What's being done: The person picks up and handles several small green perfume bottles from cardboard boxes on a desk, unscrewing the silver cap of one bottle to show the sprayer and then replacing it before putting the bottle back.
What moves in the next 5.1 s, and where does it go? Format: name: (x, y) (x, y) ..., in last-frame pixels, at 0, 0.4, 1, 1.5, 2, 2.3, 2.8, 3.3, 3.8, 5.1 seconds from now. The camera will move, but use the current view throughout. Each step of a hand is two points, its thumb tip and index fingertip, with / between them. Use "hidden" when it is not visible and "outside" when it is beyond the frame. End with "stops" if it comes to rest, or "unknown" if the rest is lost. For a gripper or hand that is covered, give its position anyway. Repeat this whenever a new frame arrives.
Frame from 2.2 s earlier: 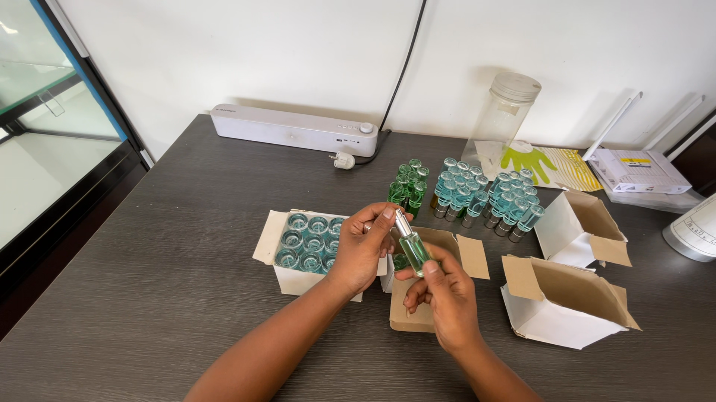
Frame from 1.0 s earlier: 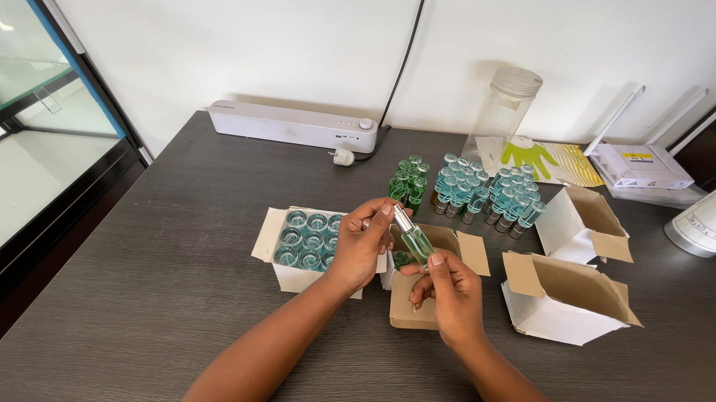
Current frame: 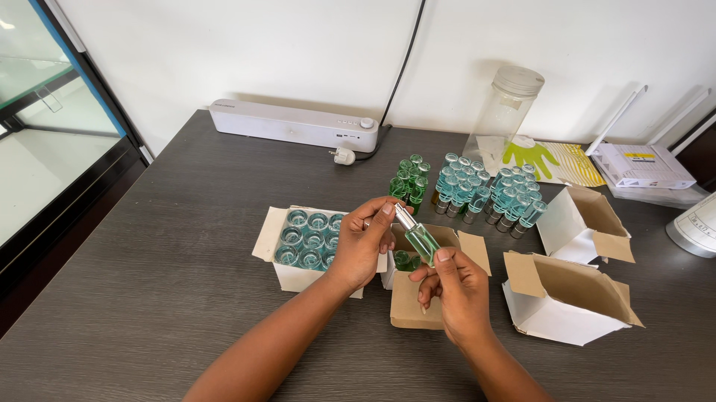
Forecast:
green glass perfume bottle: (421, 240) (410, 247) (412, 246) (413, 245) (417, 244) (417, 243) (425, 244) (462, 220) (451, 247) (452, 259)
silver bottle cap: (367, 222) (372, 213) (378, 201) (394, 212) (399, 212) (403, 214) (407, 216) (434, 205) hidden hidden
left hand: (390, 206)/(406, 207) (392, 203)/(406, 211) (372, 197)/(377, 186) (396, 211)/(397, 190) (399, 216)/(400, 190) (401, 219)/(399, 190) (403, 224)/(403, 195) (387, 221)/(388, 185) (420, 246)/(431, 211) (426, 243)/(441, 212)
right hand: (441, 252)/(432, 271) (423, 258)/(411, 273) (426, 257)/(419, 272) (427, 258)/(421, 273) (436, 253)/(419, 269) (439, 253)/(416, 268) (452, 246)/(422, 267) (475, 231)/(481, 223) (459, 253)/(453, 228) (454, 266)/(442, 261)

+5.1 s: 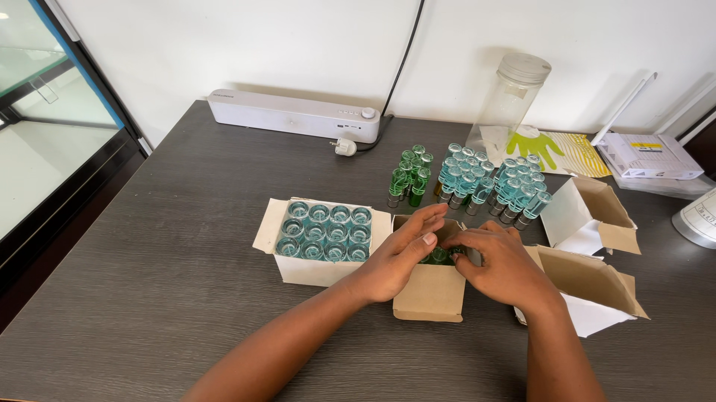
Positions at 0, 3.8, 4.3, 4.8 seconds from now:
left hand: (431, 236)/(445, 205) (87, 296)/(90, 303) (264, 280)/(266, 297) (457, 383)/(432, 381)
right hand: (458, 259)/(447, 255) (452, 246)/(439, 238) (450, 247)/(439, 238) (452, 237)/(448, 239)

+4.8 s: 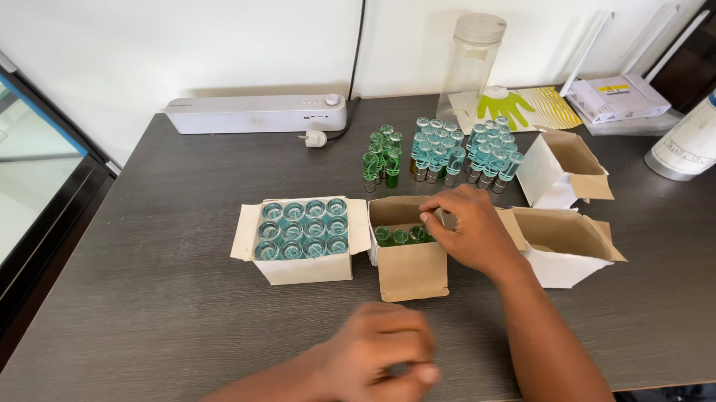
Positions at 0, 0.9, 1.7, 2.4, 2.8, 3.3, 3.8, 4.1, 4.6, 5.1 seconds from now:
green glass perfume bottle: hidden hidden (386, 152) (437, 172) (422, 183) (416, 199) (416, 204) (416, 203) (416, 208) (411, 204)
silver bottle cap: hidden hidden (370, 170) (414, 145) (410, 152) (405, 169) (406, 174) (407, 174) (404, 172) (395, 169)
left hand: (429, 368)/(411, 367) (453, 358)/(449, 357) (453, 363)/(454, 361) (392, 258)/(399, 266) (393, 156)/(388, 153) (413, 158)/(394, 156) (417, 162)/(399, 160) (415, 163)/(402, 156) (404, 163)/(402, 142) (395, 162)/(400, 139)
right hand: (426, 217)/(422, 219) (382, 169)/(365, 153) (387, 142)/(397, 136) (457, 184)/(461, 184) (429, 205)/(445, 198) (404, 218)/(430, 200) (409, 220)/(425, 214) (415, 217)/(421, 216) (428, 211)/(414, 214) (407, 224)/(420, 215)

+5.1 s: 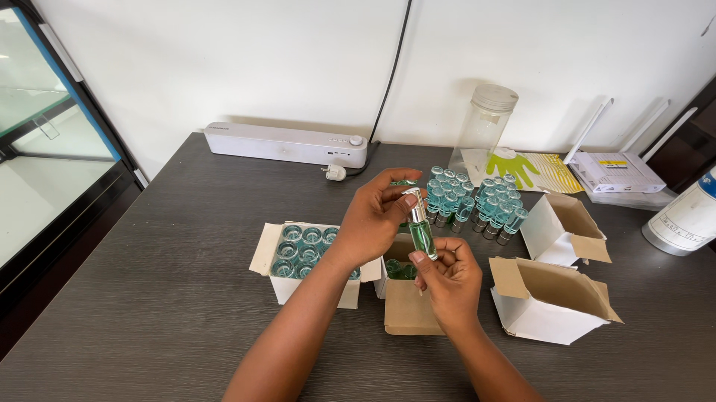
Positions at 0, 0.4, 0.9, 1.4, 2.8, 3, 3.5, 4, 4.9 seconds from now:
silver bottle cap: (414, 203) (414, 200) (412, 197) (406, 189) hidden hidden (387, 207) (388, 208) hidden
left hand: (415, 197)/(420, 178) (411, 194)/(423, 180) (409, 191)/(418, 173) (401, 184)/(411, 167) (419, 197)/(426, 208) (418, 195)/(427, 207) (422, 194)/(427, 200) (426, 200)/(417, 211) (414, 202)/(425, 201)
right hand: (417, 256)/(429, 250) (431, 251)/(429, 251) (432, 250)/(422, 247) (439, 249)/(432, 252) (428, 258)/(433, 263) (432, 257)/(430, 261) (418, 259)/(437, 248) (420, 259)/(440, 252) (438, 253)/(439, 255)

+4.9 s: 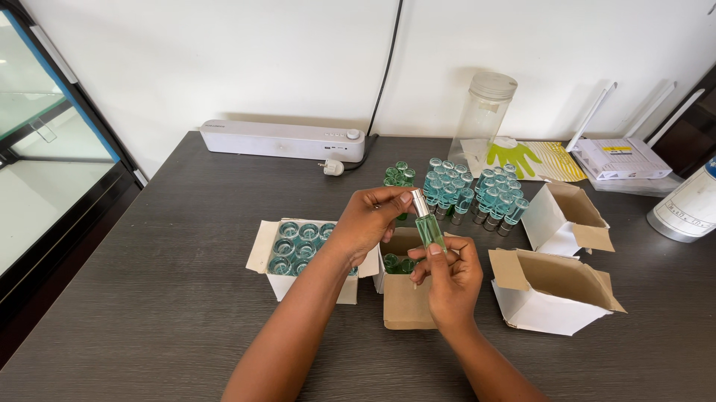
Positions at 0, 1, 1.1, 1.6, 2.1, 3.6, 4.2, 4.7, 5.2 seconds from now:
green glass perfume bottle: (430, 230) (422, 236) (423, 237) (426, 233) (425, 233) (417, 224) (414, 229) stops
left hand: (409, 195)/(421, 194) (409, 194)/(419, 198) (407, 195)/(419, 198) (410, 194)/(418, 194) (412, 194)/(422, 203) (397, 188)/(400, 189) (397, 190)/(401, 192) (397, 189)/(402, 192) (400, 192)/(406, 196)
right hand: (434, 246)/(436, 249) (414, 256)/(437, 246) (416, 255)/(435, 247) (421, 252)/(437, 246) (432, 247)/(432, 245) (418, 248)/(434, 231) (417, 250)/(423, 245) (415, 250)/(421, 234) (415, 251)/(420, 247)

